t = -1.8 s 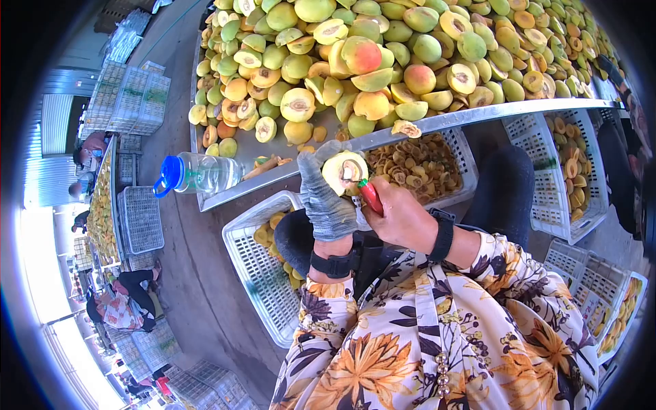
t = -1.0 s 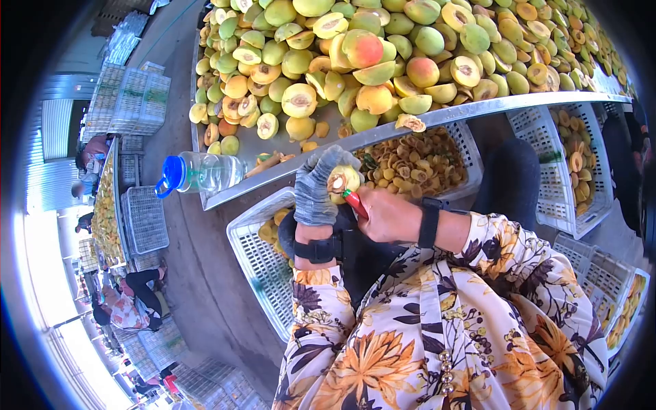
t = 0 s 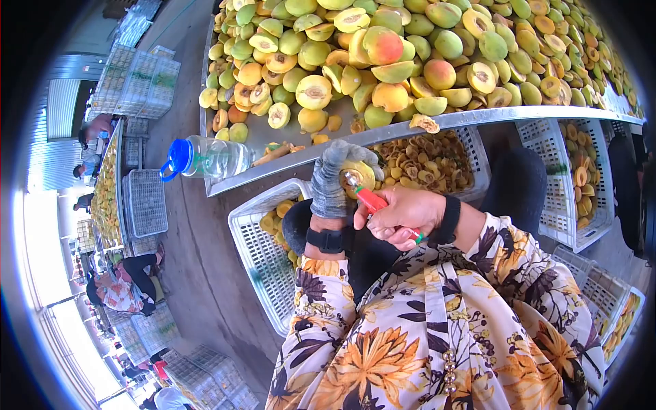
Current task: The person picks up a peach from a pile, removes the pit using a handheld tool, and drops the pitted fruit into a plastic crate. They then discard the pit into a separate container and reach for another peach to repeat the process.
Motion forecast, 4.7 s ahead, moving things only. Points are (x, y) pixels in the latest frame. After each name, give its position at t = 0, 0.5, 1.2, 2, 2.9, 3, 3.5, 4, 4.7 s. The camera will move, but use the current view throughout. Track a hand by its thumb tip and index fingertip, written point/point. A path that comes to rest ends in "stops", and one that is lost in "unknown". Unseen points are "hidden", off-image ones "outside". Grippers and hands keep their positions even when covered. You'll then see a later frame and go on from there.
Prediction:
red-handled pitting tool: (369, 199) (416, 180) (417, 194) (436, 134) (453, 178) (452, 179) (448, 179) (434, 203) (438, 212)
yellow-green peach half: (357, 178) (256, 214) hidden hidden hidden hidden hidden hidden hidden
green-skinned peach half: (279, 115) (279, 115) (276, 114) (397, 176) hidden hidden hidden (351, 243) (350, 244)
peach pit with flesh: (352, 178) (402, 150) hidden hidden hidden hidden hidden hidden hidden
left hand: (340, 149)/(361, 157) (228, 198)/(240, 192) (286, 113)/(276, 99) (374, 156)/(382, 148) (397, 200)/(389, 201) (406, 220)/(397, 213) (300, 255)/(304, 246) (363, 261)/(364, 262) (360, 246)/(353, 247)
right hand: (370, 229)/(360, 226) (413, 212)/(402, 207) (416, 210)/(421, 194) (412, 159)/(409, 149) (450, 188)/(449, 169) (453, 187)/(452, 173) (445, 190)/(438, 167) (425, 212)/(429, 199) (434, 220)/(438, 212)

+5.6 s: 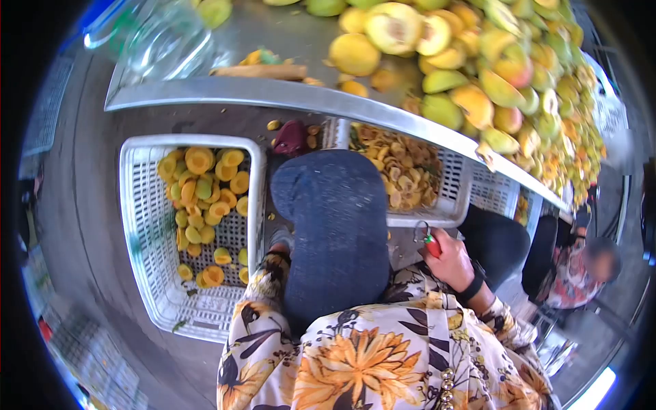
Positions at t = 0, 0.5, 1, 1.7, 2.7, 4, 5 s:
red-handled pitting tool: (432, 244) (460, 274) (467, 298) (498, 253) (460, 231) (452, 235) (446, 237)
green-skinned peach half: hidden hidden (354, 375) (486, 245) (467, 214) (465, 221) (467, 213)
left hand: (289, 229)/(283, 222) (283, 274)/(279, 263) (367, 383)/(345, 337) (508, 209)/(495, 213) (474, 196)/(460, 177) (471, 196)/(463, 191) (475, 187)/(464, 181)
right hand: (425, 249)/(429, 234) (453, 279)/(460, 265) (458, 305)/(464, 291) (484, 270)/(498, 235) (452, 245)/(463, 227) (444, 253)/(454, 236) (439, 255)/(445, 239)

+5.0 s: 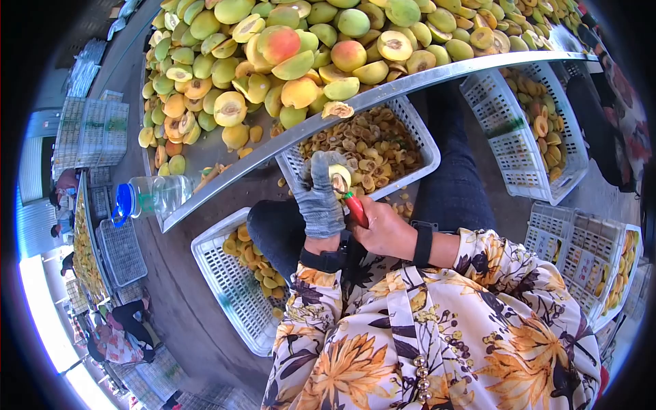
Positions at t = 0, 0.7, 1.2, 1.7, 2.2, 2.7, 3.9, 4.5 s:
red-handled pitting tool: (354, 206) (350, 199) (354, 200) (348, 217) (352, 210) (354, 220) (361, 192) (361, 163)
green-skinned peach half: (339, 179) (327, 184) (336, 177) (333, 198) (326, 192) (336, 200) hidden hidden
large yellow peach half: (230, 109) (230, 109) (230, 109) (230, 109) (230, 109) (230, 109) (230, 109) (228, 124)
left hand: (318, 159)/(327, 156) (308, 163)/(327, 155) (315, 163)/(328, 153) (324, 169)/(338, 174) (309, 166)/(330, 162) (327, 171)/(337, 174) (216, 205)/(199, 197) (236, 120)/(222, 117)
right hand: (354, 225)/(355, 208) (357, 217)/(356, 204) (355, 219)/(355, 202) (354, 233)/(354, 221) (360, 236)/(360, 227) (363, 243)/(358, 234) (365, 196)/(365, 187) (358, 182)/(361, 151)

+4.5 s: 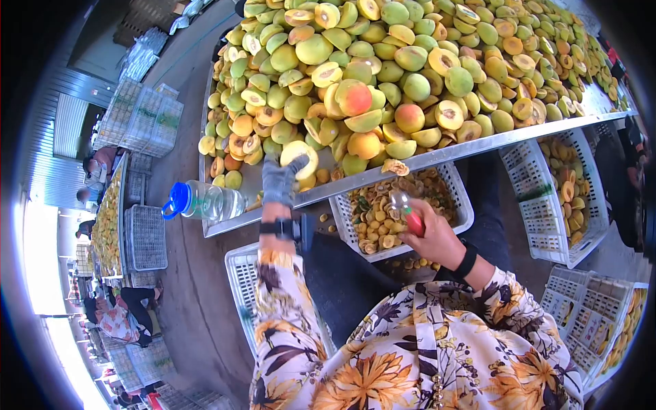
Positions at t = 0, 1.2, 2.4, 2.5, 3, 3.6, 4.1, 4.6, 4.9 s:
red-handled pitting tool: (410, 217) (399, 243) (390, 243) (389, 244) (386, 255) (379, 252) (374, 246) (389, 244) (408, 230)
large yellow peach half: (298, 159) (386, 225) (379, 221) (376, 222) (378, 233) (369, 225) (366, 219) (356, 219) (321, 238)
left hand: (306, 157)/(292, 150) (375, 219)/(376, 202) (362, 208)/(373, 198) (358, 206)/(367, 199) (370, 214)/(377, 203) (362, 209)/(365, 199) (359, 204)/(358, 194) (335, 201)/(350, 200) (294, 226)/(314, 217)
right hand: (404, 233)/(411, 207) (404, 263)/(407, 247) (392, 260)/(393, 249) (390, 263)/(392, 252) (389, 275)/(391, 267) (381, 282)/(376, 276) (372, 276)/(368, 270) (386, 273)/(378, 264) (416, 239)/(418, 232)

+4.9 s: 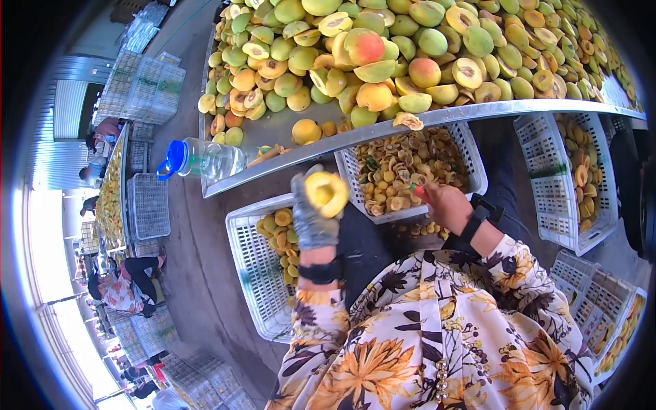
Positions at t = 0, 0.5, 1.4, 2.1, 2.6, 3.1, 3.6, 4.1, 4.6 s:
red-handled pitting tool: (419, 192) (409, 207) (400, 201) (397, 209) (397, 205) (396, 216) (404, 205) (396, 203) (409, 199)
orange-yellow peach half: (306, 132) (306, 132) (378, 172) (388, 178) (387, 178) (383, 194) (398, 176) (379, 181) (393, 176)
left hand: (296, 180)/(318, 171) (303, 125)/(280, 118) (359, 162)/(367, 148) (375, 165)/(379, 157) (365, 162)/(375, 154) (379, 166)/(383, 165) (381, 162)/(385, 154) (361, 155)/(373, 156) (371, 157)/(381, 149)
right hand: (427, 202)/(430, 194) (408, 226)/(417, 206) (396, 217)/(403, 204) (393, 222)/(399, 206) (395, 225)/(401, 213) (402, 235)/(404, 222) (402, 225)/(406, 213) (397, 221)/(402, 208) (404, 217)/(413, 209)

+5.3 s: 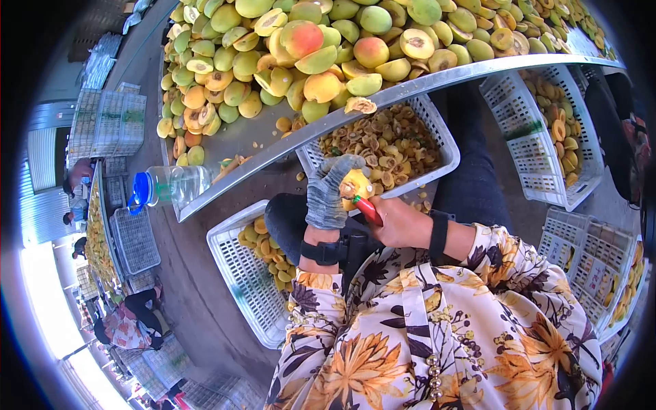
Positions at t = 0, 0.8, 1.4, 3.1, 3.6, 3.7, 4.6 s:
red-handled pitting tool: (365, 208) (369, 201) (366, 208) (387, 175) (408, 183) (411, 182) (362, 179)
pale yellow peach half: hidden hidden hidden hidden (266, 73) (266, 75) (328, 168)
left hand: (344, 161)/(350, 160) (329, 149)/(342, 147) (342, 155)/(355, 155) (248, 231)/(245, 228) (288, 75)/(269, 69) (287, 77)/(270, 71) (310, 160)/(315, 145)
right hand: (374, 227)/(373, 215) (369, 220)/(368, 208) (375, 240)/(369, 235) (386, 192)/(396, 181) (400, 202)/(406, 194) (402, 201)/(408, 194) (356, 201)/(363, 180)

